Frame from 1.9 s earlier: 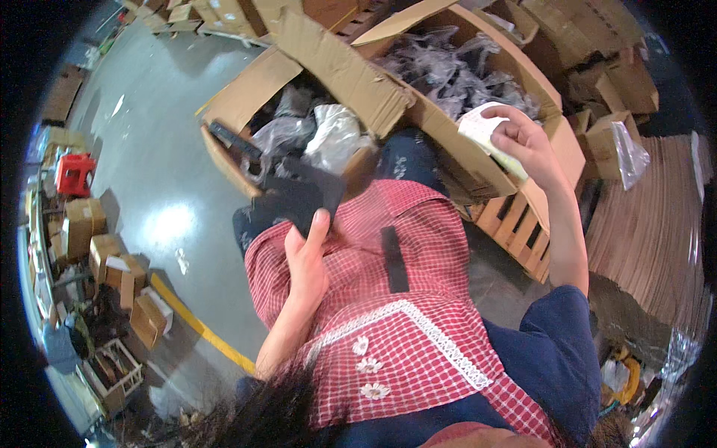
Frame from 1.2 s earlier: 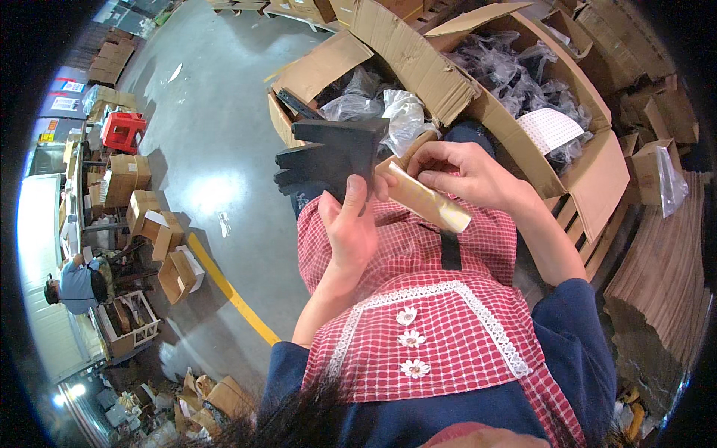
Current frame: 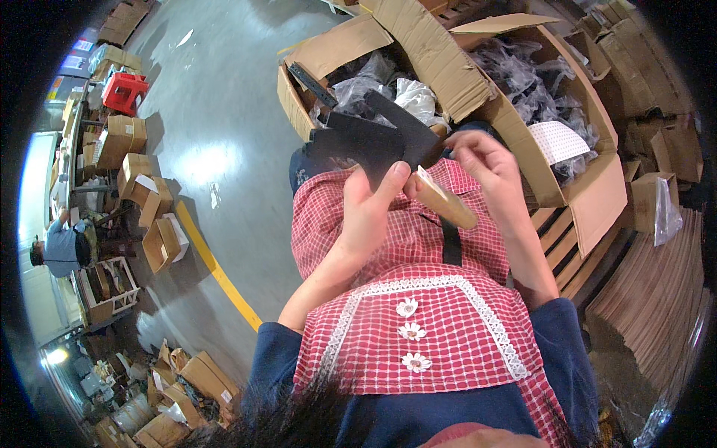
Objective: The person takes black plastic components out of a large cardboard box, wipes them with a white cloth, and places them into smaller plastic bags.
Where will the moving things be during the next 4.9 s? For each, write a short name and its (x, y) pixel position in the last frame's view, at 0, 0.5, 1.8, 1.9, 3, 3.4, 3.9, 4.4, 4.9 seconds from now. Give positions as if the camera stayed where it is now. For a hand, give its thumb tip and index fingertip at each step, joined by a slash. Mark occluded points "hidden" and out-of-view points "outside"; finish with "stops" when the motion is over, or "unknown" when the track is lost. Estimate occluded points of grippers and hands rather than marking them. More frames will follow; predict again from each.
bunch of black three-armed brackets: (375, 141) (396, 149) (403, 153) (403, 153) (404, 156) (391, 153) (388, 154) (385, 151) (399, 154)
sticker sheet with yellow backing: (441, 199) (440, 216) (447, 211) (447, 211) (446, 211) (436, 199) (438, 195) (436, 196) (445, 211)
left hand: (401, 164)/(410, 170) (417, 175)/(424, 182) (420, 180)/(428, 182) (421, 180)/(429, 183) (423, 183)/(427, 193) (414, 178)/(421, 183) (410, 177)/(418, 184) (409, 174)/(415, 183) (422, 183)/(427, 188)
right hand: (459, 153)/(454, 151) (456, 165)/(452, 157) (444, 191)/(440, 185) (446, 189)/(441, 184) (479, 185)/(472, 179) (440, 197)/(433, 175) (435, 200)/(430, 178) (433, 199)/(430, 187) (446, 193)/(441, 182)

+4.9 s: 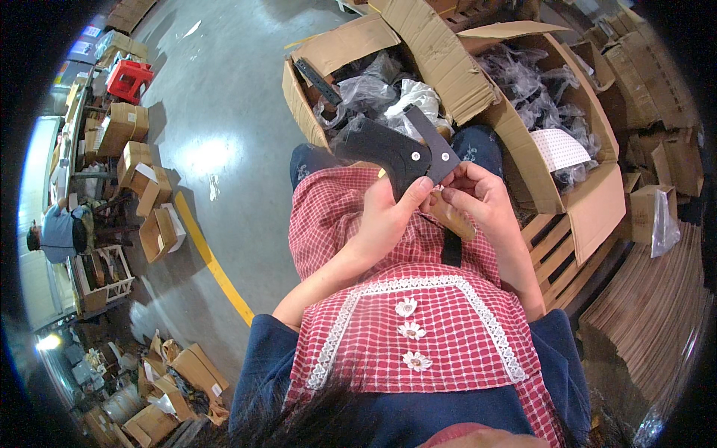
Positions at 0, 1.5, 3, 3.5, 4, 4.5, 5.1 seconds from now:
bunch of black three-armed brackets: (403, 151) (419, 171) (404, 160) (406, 161) (419, 169) (428, 176) (431, 180)
sticker sheet with yellow backing: (447, 211) (436, 220) (439, 206) (445, 214) (444, 221) (407, 198) (407, 199)
left hand: (425, 181)/(430, 186) (448, 203)/(448, 200) (426, 181)/(430, 195) (429, 184)/(433, 194) (439, 195)/(438, 202) (447, 213)/(440, 209) (449, 217)/(441, 210)
right hand: (448, 193)/(444, 181) (450, 188)/(445, 182) (448, 210)/(450, 192) (457, 206)/(452, 197) (479, 186)/(480, 179) (444, 195)/(443, 190) (450, 205)/(442, 200)

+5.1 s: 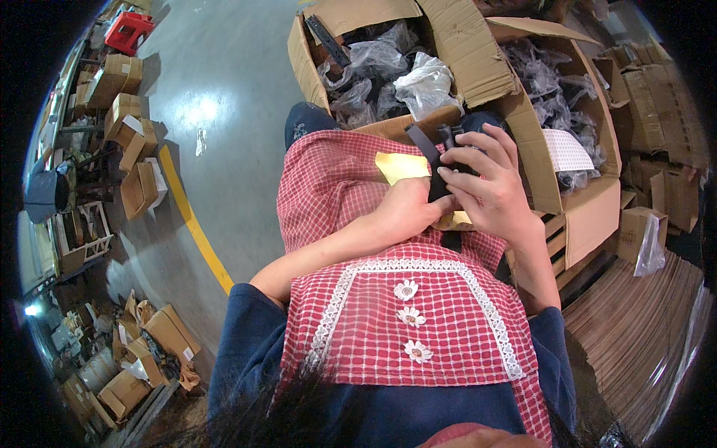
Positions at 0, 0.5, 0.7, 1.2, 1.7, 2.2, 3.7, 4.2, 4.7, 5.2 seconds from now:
bunch of black three-armed brackets: (439, 157) (444, 156) (432, 138) (402, 122) (433, 150) (439, 167) (415, 164) (425, 171) (438, 156) (435, 143)
sticker sheet with yellow backing: (410, 172) (446, 205) (446, 194) (585, 138) (567, 151) stops
left hand: (454, 199)/(445, 190) (454, 185)/(450, 190) (447, 166)/(445, 178) (423, 148)/(426, 157) (448, 181)/(446, 179) (445, 209)/(440, 196) (413, 127)/(445, 140) (426, 140)/(447, 146) (414, 136)/(432, 138) (387, 114)/(416, 108)
right hand: (461, 186)/(454, 179) (496, 198)/(492, 172) (466, 228)/(475, 187) (602, 185)/(607, 182) (462, 166)/(459, 136) (437, 187)/(445, 144) (429, 164)/(424, 109) (441, 165)/(430, 134) (476, 160)/(472, 139) (471, 136)/(462, 131)

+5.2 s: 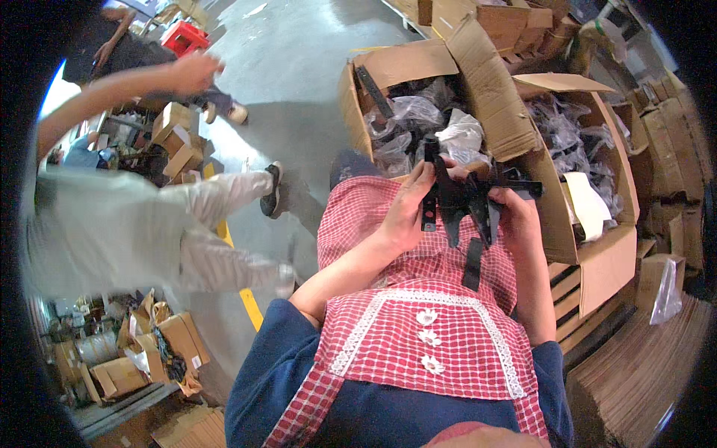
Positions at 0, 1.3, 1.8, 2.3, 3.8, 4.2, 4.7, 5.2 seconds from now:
bunch of black three-armed brackets: (465, 196) (467, 231) (461, 208) (447, 202) (440, 206) (446, 213) (478, 240) (523, 258)
left hand: (427, 168)/(451, 164) (449, 201)/(468, 213) (445, 197)/(464, 199) (414, 166)/(438, 171) (438, 200)/(448, 195) (446, 196)/(469, 197) (476, 257)/(493, 226) (505, 205)/(507, 212)
right hand: (497, 191)/(489, 187) (488, 217)/(474, 206) (497, 181)/(492, 182) (491, 204)/(480, 197) (508, 193)/(503, 164) (477, 233)/(477, 219) (481, 253)/(482, 214) (520, 256)/(523, 246)

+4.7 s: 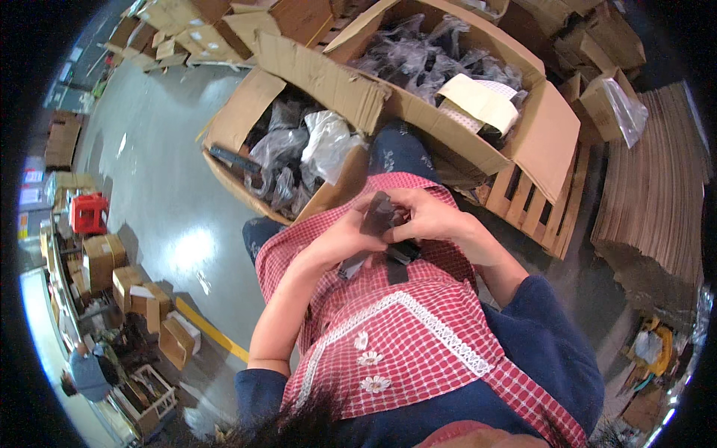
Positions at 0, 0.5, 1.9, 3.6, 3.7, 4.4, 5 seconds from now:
bunch of black three-armed brackets: (381, 230) (443, 204) (454, 202) (453, 185) (454, 184) (449, 175) (429, 160)
clear plastic bag: (332, 151) (332, 151) (320, 225) (403, 163) (405, 164) (410, 153) (424, 148)
left hand: (388, 246)/(390, 203) (384, 179)/(395, 179) (301, 214)/(304, 206) (402, 189)/(401, 181) (405, 193)/(405, 184) (418, 191)/(412, 183) (424, 227)/(427, 219)
right hand: (390, 240)/(367, 206) (438, 205)/(436, 192) (446, 204)/(444, 191) (453, 177)/(456, 172) (453, 175)/(456, 171) (452, 174)/(451, 170) (429, 188)/(424, 167)

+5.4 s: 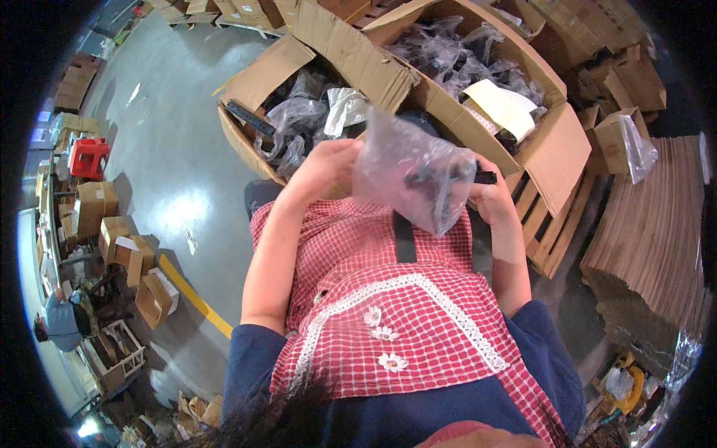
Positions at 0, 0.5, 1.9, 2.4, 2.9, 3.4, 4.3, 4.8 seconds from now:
bunch of black three-armed brackets: (448, 179) (424, 186) (382, 214) (387, 212) (396, 217) (458, 122) (503, 51) (474, 23)
clear plastic bag: (414, 171) (401, 207) (385, 224) (386, 221) (416, 215) (439, 189) (513, 45) (474, 18)
left hand: (364, 151)/(371, 162) (404, 148)/(426, 165) (394, 157)/(399, 159) (392, 157)/(401, 159) (408, 250)/(422, 190) (420, 206)/(440, 211) (410, 214)/(414, 207) (413, 210)/(416, 204)
right hand: (458, 191)/(453, 157) (439, 188)/(430, 161) (437, 223)/(423, 182) (443, 230)/(428, 190) (448, 186)/(446, 177) (419, 218)/(407, 186) (523, 52)/(523, 54) (488, 21)/(484, 8)

